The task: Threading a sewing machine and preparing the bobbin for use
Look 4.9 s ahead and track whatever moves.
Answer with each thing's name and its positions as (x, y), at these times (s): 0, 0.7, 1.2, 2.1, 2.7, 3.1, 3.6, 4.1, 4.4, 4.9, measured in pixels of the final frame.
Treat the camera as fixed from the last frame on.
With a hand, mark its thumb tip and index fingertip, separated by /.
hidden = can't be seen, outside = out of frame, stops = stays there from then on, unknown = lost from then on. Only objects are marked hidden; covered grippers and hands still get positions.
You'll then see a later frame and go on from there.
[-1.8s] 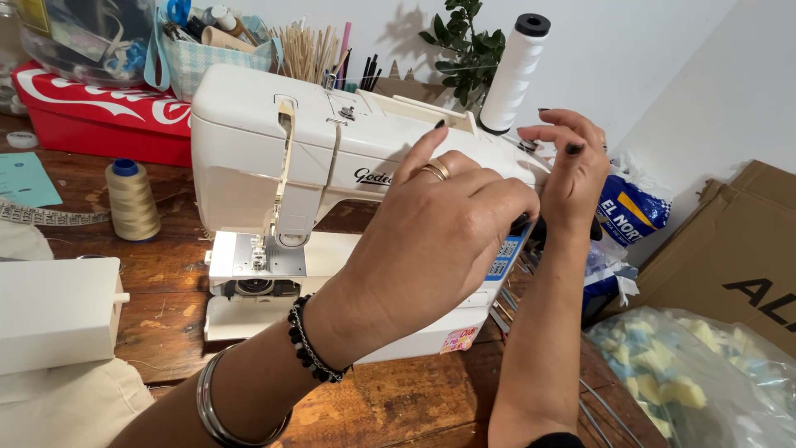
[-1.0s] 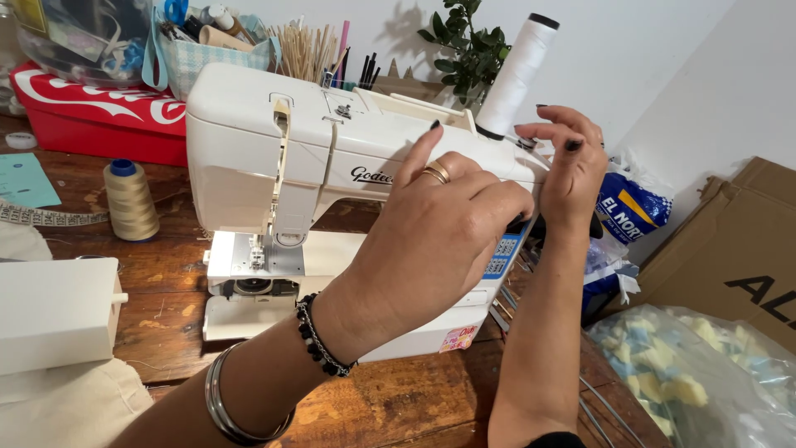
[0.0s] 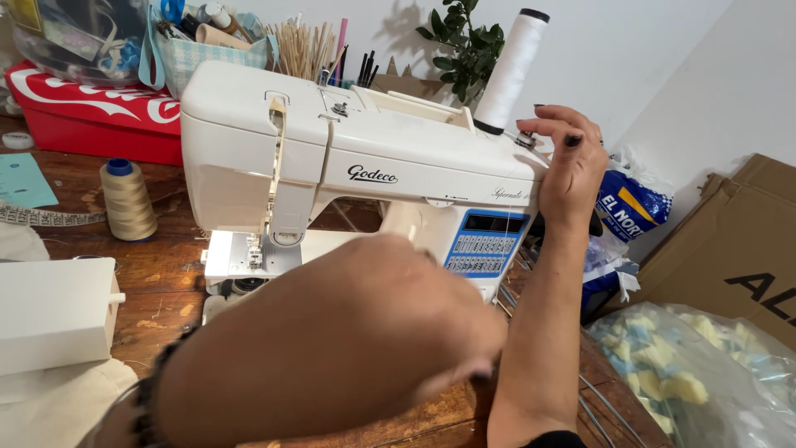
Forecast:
white thread strand: hidden (534, 247) (540, 204) (541, 189) (534, 200) (533, 207) (533, 196) stops
left hand: (444, 351)/(413, 385) (534, 361)/(502, 371) (546, 273)/(542, 281) (536, 247)/(541, 255) (504, 245)/(491, 259) (505, 240)/(471, 255) (512, 250)/(500, 263) (509, 244)/(489, 257) (508, 253)/(504, 267) (507, 247)/(493, 262)
right hand: (579, 131)/(525, 128) (579, 130)/(533, 138) (578, 132)/(537, 141) (578, 130)/(536, 142) (577, 131)/(523, 128) (576, 130)/(524, 129) (579, 128)/(529, 132) (578, 129)/(536, 141) (580, 129)/(530, 132) (581, 133)/(537, 141)

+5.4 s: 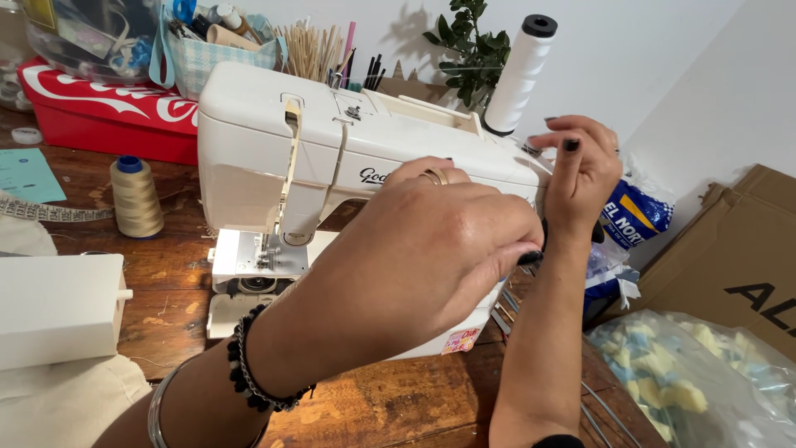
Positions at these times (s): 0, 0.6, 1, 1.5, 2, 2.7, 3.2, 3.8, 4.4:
left hand: (518, 251)/(514, 262) (515, 260)/(504, 272) (517, 272)/(474, 297) (521, 259)/(509, 271) (523, 261)/(513, 275) (517, 239)/(504, 258) (520, 244)/(509, 259) (517, 246)/(507, 263) (519, 251)/(511, 267)

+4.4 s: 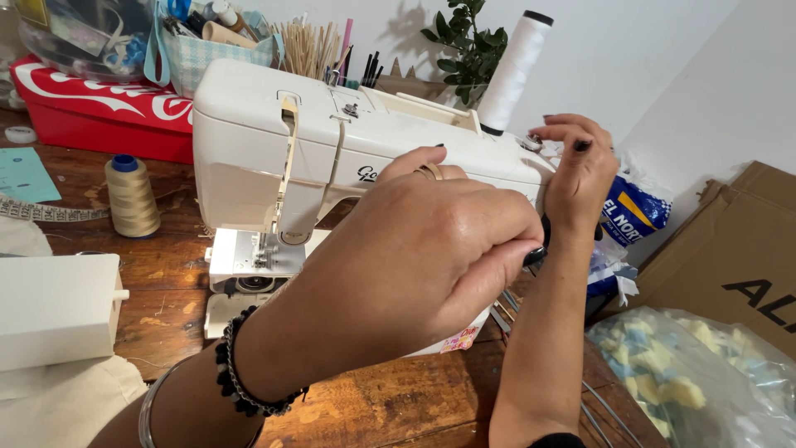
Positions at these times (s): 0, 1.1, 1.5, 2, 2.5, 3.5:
white thread strand: (541, 189) (537, 175) (534, 192) (529, 219) (560, 202) (544, 194)
left hand: (519, 250)/(510, 266) (527, 218)/(513, 235) (515, 225)/(543, 227) (494, 244)/(440, 269) (580, 290)/(612, 299) (520, 238)/(513, 255)

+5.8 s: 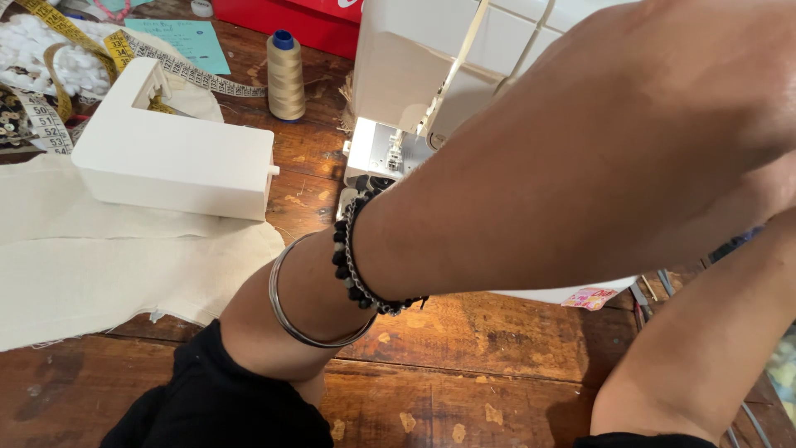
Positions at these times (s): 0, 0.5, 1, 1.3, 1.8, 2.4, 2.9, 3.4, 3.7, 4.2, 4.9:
left hand: outside/(762, 139) outside/(744, 144) outside/(767, 135) outside/(768, 191) outside/(764, 203) outside/(726, 205) outside/(719, 195) outside (742, 159)/(679, 179) outside (729, 81)/outside

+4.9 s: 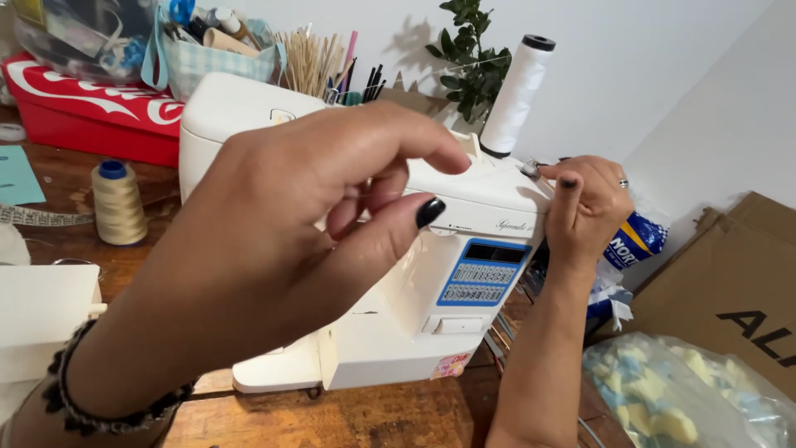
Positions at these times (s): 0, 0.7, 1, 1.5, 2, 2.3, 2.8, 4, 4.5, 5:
left hand: (410, 216)/(453, 177) (411, 197)/(452, 194) (489, 233)/(529, 225) (573, 307)/(624, 260) (423, 195)/(458, 167) (426, 211)/(460, 185) (453, 244)/(488, 226) (397, 122)/(406, 89) (398, 171)/(370, 123) (474, 296)/(489, 205)
right hand: (575, 173)/(541, 177) (575, 187)/(533, 171) (577, 179)/(522, 162) (579, 174)/(545, 171) (573, 180)/(541, 178) (578, 183)/(524, 164) (573, 179)/(540, 176) (534, 163)/(532, 162) (537, 163)/(533, 158) (663, 190)/(611, 183)

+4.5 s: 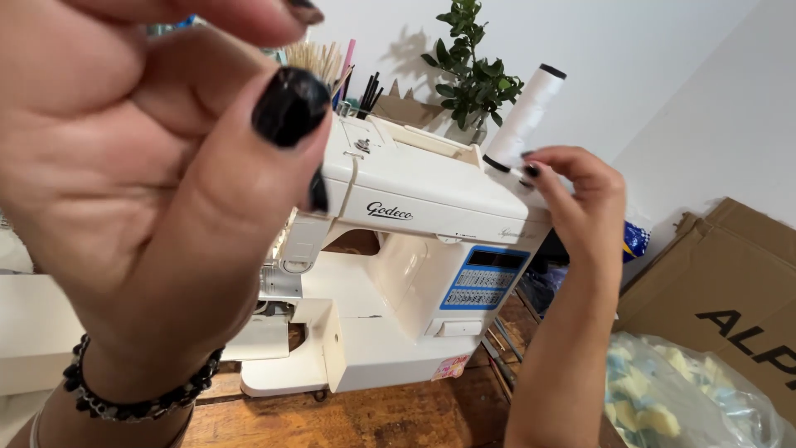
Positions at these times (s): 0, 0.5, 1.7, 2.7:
white thread strand: hidden hidden (500, 225) (504, 205)
left hand: (417, 176)/(391, 132) (473, 293)/(489, 207) (440, 275)/(416, 292) (455, 230)/(452, 249)
right hand: (530, 168)/(527, 162) (647, 194)/(599, 188) (590, 161)/(528, 168) (567, 172)/(533, 177)

